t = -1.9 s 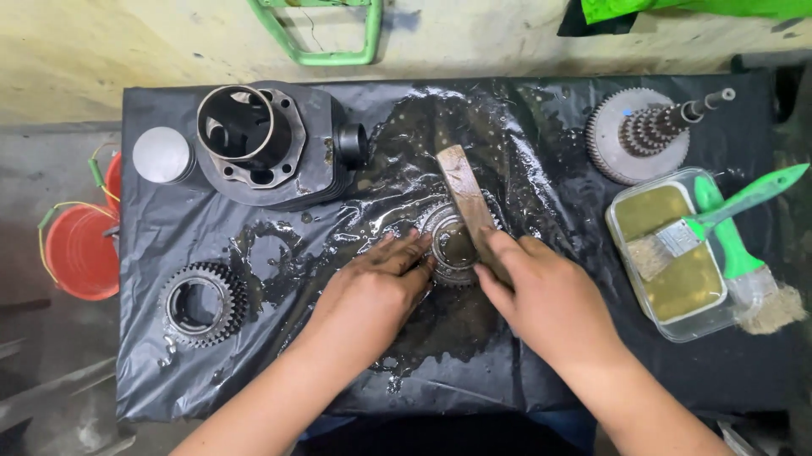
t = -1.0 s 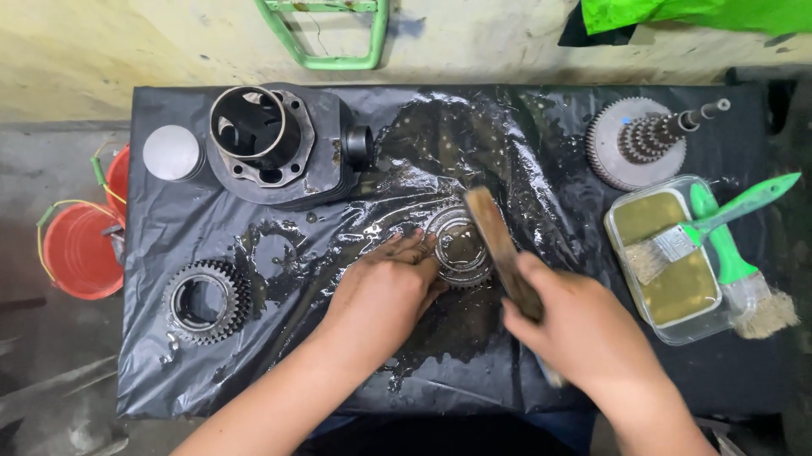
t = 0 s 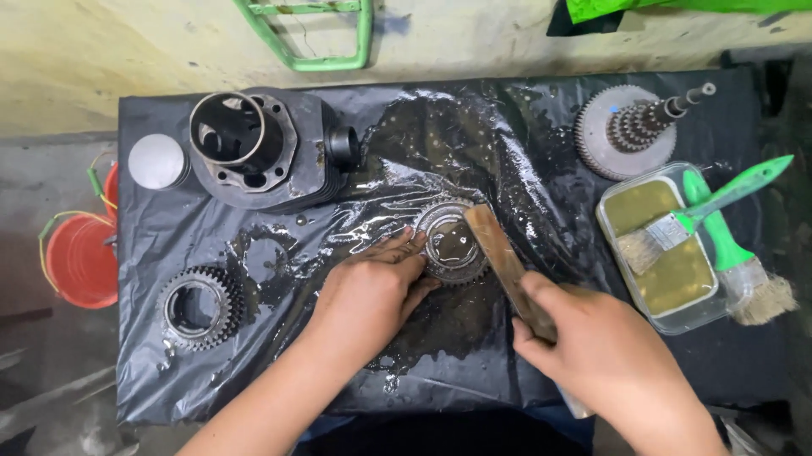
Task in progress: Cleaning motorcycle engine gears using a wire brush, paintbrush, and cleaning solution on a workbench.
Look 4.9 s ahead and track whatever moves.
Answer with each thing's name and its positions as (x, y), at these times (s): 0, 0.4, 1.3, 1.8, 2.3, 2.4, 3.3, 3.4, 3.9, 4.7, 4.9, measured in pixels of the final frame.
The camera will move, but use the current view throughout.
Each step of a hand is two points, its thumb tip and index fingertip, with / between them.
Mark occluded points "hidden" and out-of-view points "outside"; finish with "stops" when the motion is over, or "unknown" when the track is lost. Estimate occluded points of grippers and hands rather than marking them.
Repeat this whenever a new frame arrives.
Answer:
wooden wire brush: (525, 304) (499, 263) (488, 237) (492, 251) (515, 268) (483, 242) (526, 293) (498, 257) (520, 299) (558, 259) (565, 262)
left hand: (432, 282)/(421, 261) (433, 282)/(421, 256) (434, 280)/(422, 264) (433, 282)/(419, 261) (431, 284)/(417, 265) (431, 284)/(418, 265) (433, 281)/(423, 251) (432, 283)/(419, 261) (436, 282)/(419, 260) (440, 288)/(438, 217) (437, 299)/(456, 196)
right hand: (518, 331)/(523, 283) (497, 299)/(497, 260) (483, 266)/(492, 242) (485, 280)/(498, 253) (508, 296)/(520, 265) (474, 273)/(488, 243) (517, 316)/(533, 264) (494, 284)/(508, 259) (509, 319)/(526, 269) (569, 291)/(570, 243) (576, 296)/(575, 249)

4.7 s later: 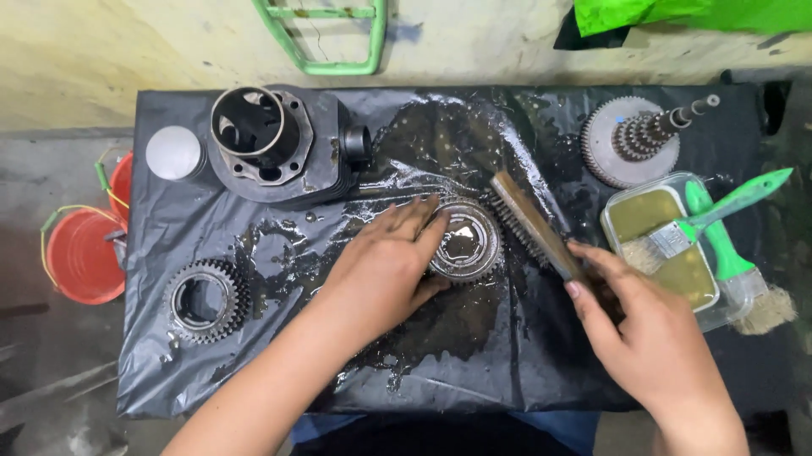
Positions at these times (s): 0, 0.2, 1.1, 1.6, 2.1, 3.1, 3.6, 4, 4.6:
wooden wire brush: (565, 260) (571, 263) (565, 278) (544, 263) (512, 290) (487, 243) (489, 260) (532, 318) (521, 307)
left hand: (447, 285)/(448, 215) (443, 297)/(466, 195) (457, 301)/(484, 206) (492, 298)/(467, 206) (435, 292)/(453, 258) (437, 289)/(450, 257) stops
right hand: (575, 291)/(577, 245) (581, 296)/(581, 250) (581, 313)/(577, 269) (562, 304)/(553, 257) (507, 324)/(500, 259) (480, 277)/(480, 222) (483, 290)/(479, 231) (527, 347)/(526, 286) (517, 341)/(508, 269)

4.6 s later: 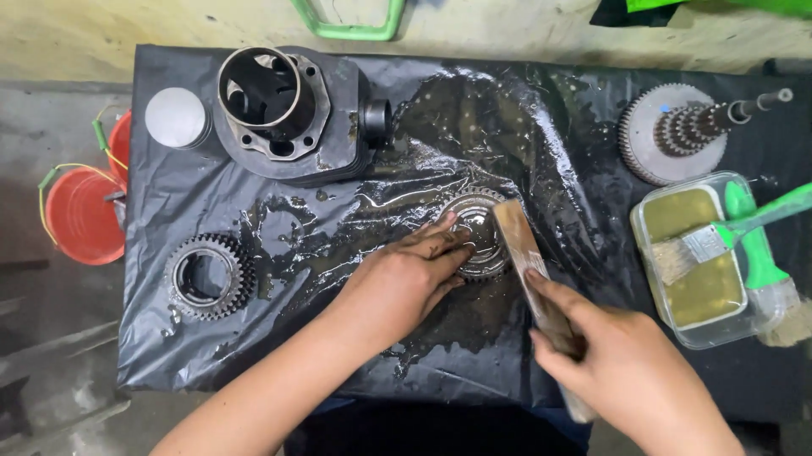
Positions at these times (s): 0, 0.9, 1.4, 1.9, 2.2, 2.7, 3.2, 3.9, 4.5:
wooden wire brush: (543, 309) (513, 239) (511, 264) (520, 292) (510, 243) (512, 247) (515, 304) (517, 305) (519, 322)
right hand: (536, 344)/(532, 269) (504, 277)/(503, 209) (496, 293)/(511, 237) (506, 319)/(524, 271) (495, 271)/(510, 214) (496, 275)/(513, 228) (497, 329)/(518, 276) (502, 331)/(521, 283) (507, 347)/(523, 298)

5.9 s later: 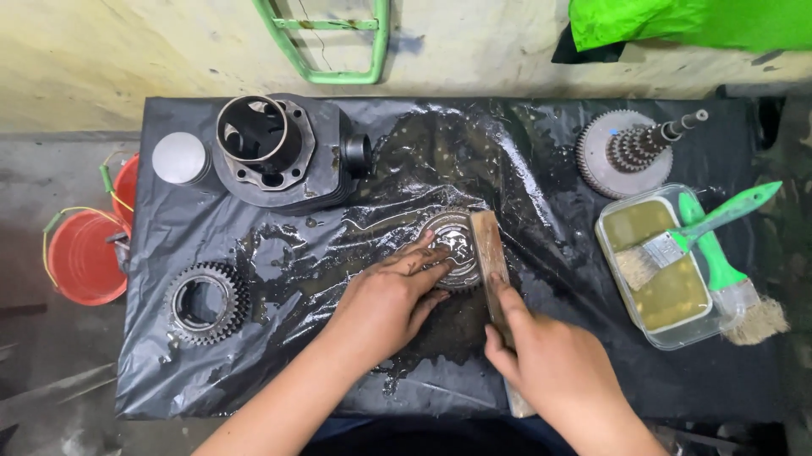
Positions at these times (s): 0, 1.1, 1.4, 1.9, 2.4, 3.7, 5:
wooden wire brush: (501, 312) (485, 251) (510, 318) (507, 312) (493, 272) (501, 280) (481, 254)
right hand: (494, 336)/(501, 287) (479, 274)/(476, 221) (500, 340)/(510, 287) (496, 332)/(505, 280) (487, 293)/(491, 245) (495, 301)/(494, 250) (476, 275)/(475, 226)

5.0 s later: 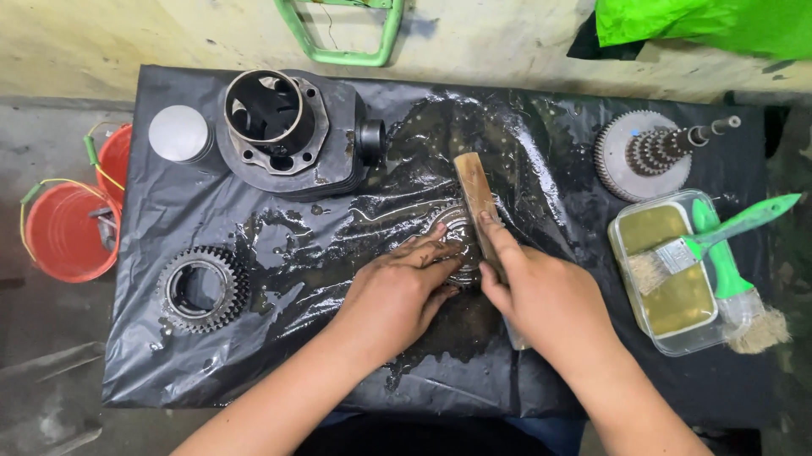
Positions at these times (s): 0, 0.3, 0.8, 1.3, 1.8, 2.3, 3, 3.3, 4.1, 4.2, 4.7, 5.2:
wooden wire brush: (494, 251) (518, 319) (494, 250) (506, 281) (521, 309) (496, 236) (500, 247) (508, 269) (503, 262) (512, 288) (495, 249) (525, 308)
right hand: (486, 273)/(488, 221) (512, 345)/(511, 290) (488, 272)/(488, 218) (499, 303)/(498, 250) (514, 335)/(511, 275) (491, 256)/(491, 209) (494, 264)/(489, 211) (502, 295)/(495, 235) (497, 287)/(492, 226) (508, 317)/(504, 254) (486, 265)/(488, 209) (514, 337)/(510, 269)

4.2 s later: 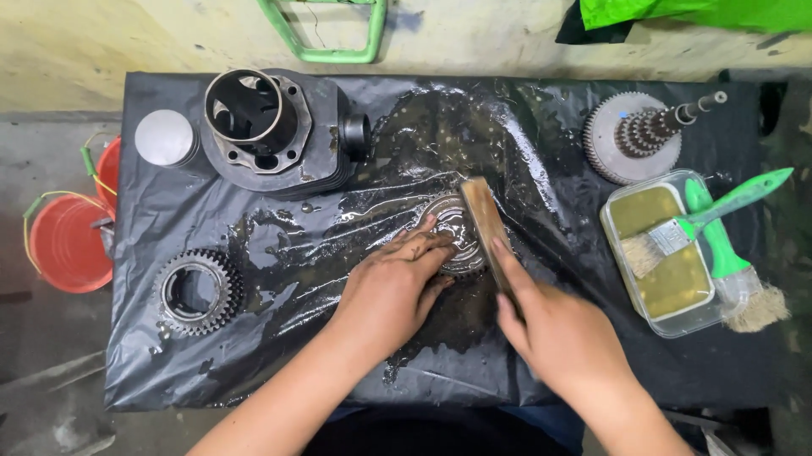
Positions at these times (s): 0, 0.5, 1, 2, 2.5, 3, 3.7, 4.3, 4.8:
wooden wire brush: (505, 277) (486, 239) (519, 296) (502, 255) (526, 288) (486, 225) (506, 249) (534, 305) (487, 228)
right hand: (503, 306)/(495, 243) (478, 255)/(478, 198) (509, 326)/(503, 258) (494, 276)/(484, 221) (517, 311)/(510, 254) (478, 245)/(467, 195) (494, 270)/(486, 213) (522, 328)/(517, 272) (478, 250)/(469, 198)

